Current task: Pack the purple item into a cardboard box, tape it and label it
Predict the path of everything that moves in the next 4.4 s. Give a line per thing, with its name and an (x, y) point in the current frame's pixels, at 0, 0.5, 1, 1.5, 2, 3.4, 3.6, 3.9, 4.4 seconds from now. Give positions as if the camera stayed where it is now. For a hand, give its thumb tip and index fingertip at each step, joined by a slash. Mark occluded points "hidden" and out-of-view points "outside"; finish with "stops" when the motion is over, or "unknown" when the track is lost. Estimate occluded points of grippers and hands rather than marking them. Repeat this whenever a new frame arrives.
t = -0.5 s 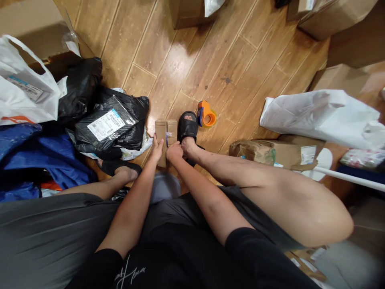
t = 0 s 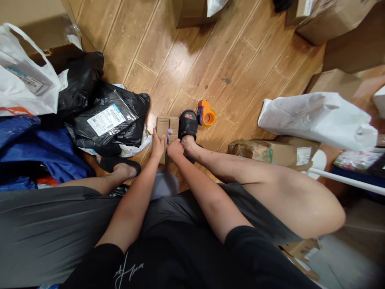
left hand: (164, 134)/(155, 127) (167, 138)/(170, 133) (170, 139)/(171, 134) (168, 138)/(169, 131) (163, 136)/(170, 131) (165, 135)/(162, 126) stops

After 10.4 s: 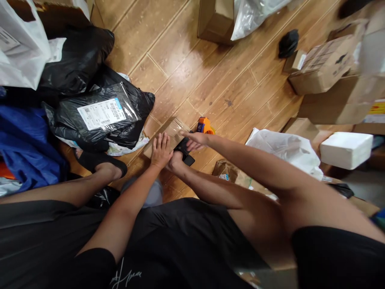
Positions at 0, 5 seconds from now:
small brown cardboard box: (167, 138) (162, 145)

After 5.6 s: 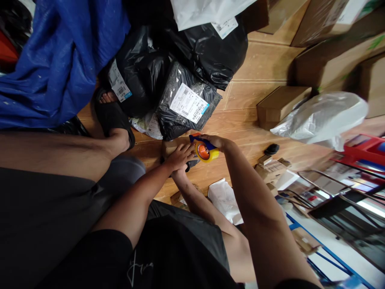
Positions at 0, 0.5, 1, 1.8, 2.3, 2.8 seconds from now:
small brown cardboard box: (179, 148) (180, 149) (187, 148) (188, 148) (189, 149) (198, 145)
orange and blue tape dispenser: hidden (205, 150) (217, 170) hidden hidden (204, 178)
left hand: (188, 158)/(194, 153) (189, 157)/(195, 152) (185, 159)/(194, 151) (189, 157)/(193, 148) (189, 155)/(193, 147) (197, 150)/(200, 142)

